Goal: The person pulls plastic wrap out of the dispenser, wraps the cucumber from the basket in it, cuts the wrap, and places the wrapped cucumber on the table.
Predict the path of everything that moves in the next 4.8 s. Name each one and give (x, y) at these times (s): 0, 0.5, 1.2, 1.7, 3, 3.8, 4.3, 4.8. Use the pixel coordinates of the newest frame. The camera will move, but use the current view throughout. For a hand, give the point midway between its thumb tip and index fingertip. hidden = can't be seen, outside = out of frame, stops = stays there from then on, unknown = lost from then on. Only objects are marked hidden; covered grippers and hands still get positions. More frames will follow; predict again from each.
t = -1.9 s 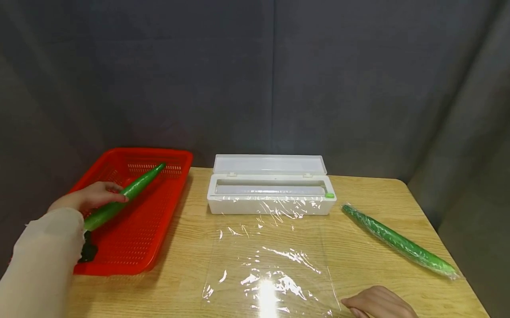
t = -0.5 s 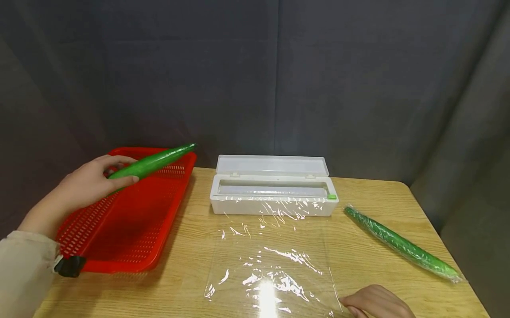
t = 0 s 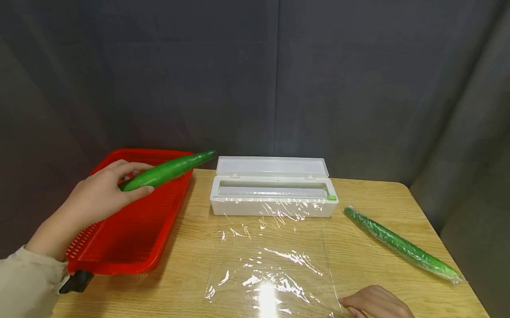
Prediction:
green cucumber: (155, 176) (189, 190) (245, 236) (265, 260) (276, 266) (274, 270) stops
left hand: (162, 179) (185, 194) (233, 235) (254, 255) (273, 261) (272, 264) (268, 260) (239, 259)

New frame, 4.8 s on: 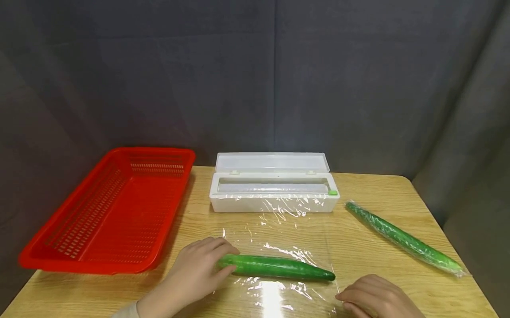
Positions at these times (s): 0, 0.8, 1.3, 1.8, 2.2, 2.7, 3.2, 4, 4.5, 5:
clear plastic wrap sheet: (275, 257) (274, 257) (274, 256) (274, 253) (273, 248) (273, 244) (273, 243) (273, 245) (273, 242) (273, 239)
left hand: (240, 257) (218, 287) (215, 288) (211, 284) (212, 273) (212, 250) (215, 246) (217, 249) (232, 260) (233, 253)
right hand: (335, 293) (333, 301) (332, 306) (336, 304) (339, 289) (336, 266) (332, 256) (332, 259) (314, 271) (313, 259)

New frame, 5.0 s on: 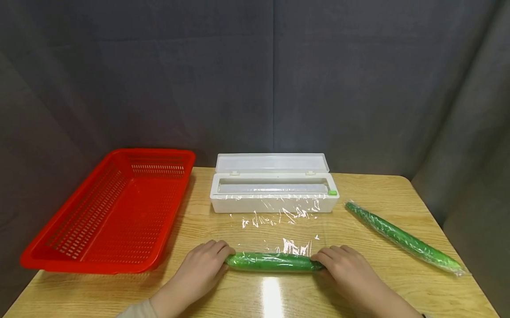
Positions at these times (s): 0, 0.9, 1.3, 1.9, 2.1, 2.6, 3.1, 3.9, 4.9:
green cucumber: (273, 262) (272, 253) (271, 253) (271, 247) (271, 246) (269, 242) (269, 243) (269, 238) (269, 230)
clear plastic wrap sheet: (273, 238) (272, 233) (272, 233) (271, 229) (271, 228) (271, 225) (271, 225) (271, 222) (271, 218)
left hand: (233, 253) (234, 246) (233, 245) (244, 245) (245, 242) (244, 237) (245, 238) (250, 232) (247, 225)
right hand: (313, 259) (311, 241) (312, 238) (300, 242) (299, 240) (298, 234) (298, 233) (292, 234) (292, 228)

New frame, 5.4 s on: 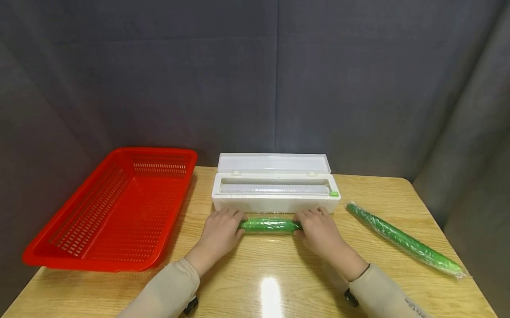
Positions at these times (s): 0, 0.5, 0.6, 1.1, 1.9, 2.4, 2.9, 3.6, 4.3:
right hand: (294, 224) (294, 224) (294, 224) (297, 222) (309, 214) (320, 208) (336, 196) (330, 191) (328, 192)

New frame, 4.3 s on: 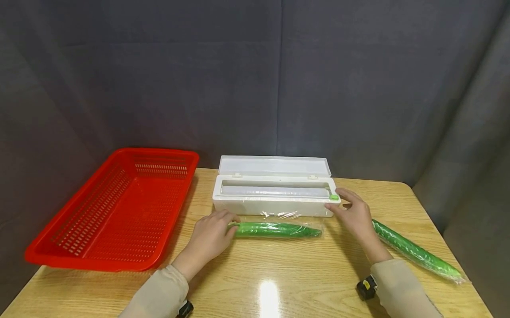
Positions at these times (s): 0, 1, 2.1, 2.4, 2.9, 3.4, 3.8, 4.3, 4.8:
left hand: (242, 221) (312, 209) (333, 195) stops

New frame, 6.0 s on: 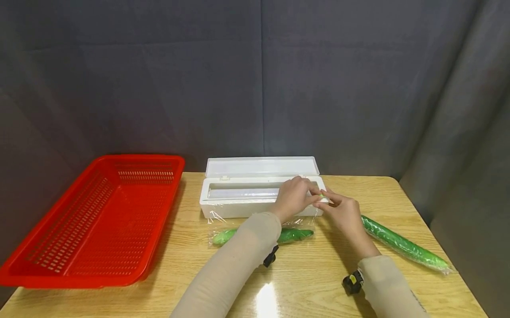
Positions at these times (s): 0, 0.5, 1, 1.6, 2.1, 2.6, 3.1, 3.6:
green slide cutter: (320, 196) (320, 196) (319, 196) (316, 196) (301, 197) (299, 196) (296, 196) (286, 197)
left hand: (318, 194) (317, 195) (317, 194) (314, 195) (300, 195) (299, 195) (296, 195) (287, 195)

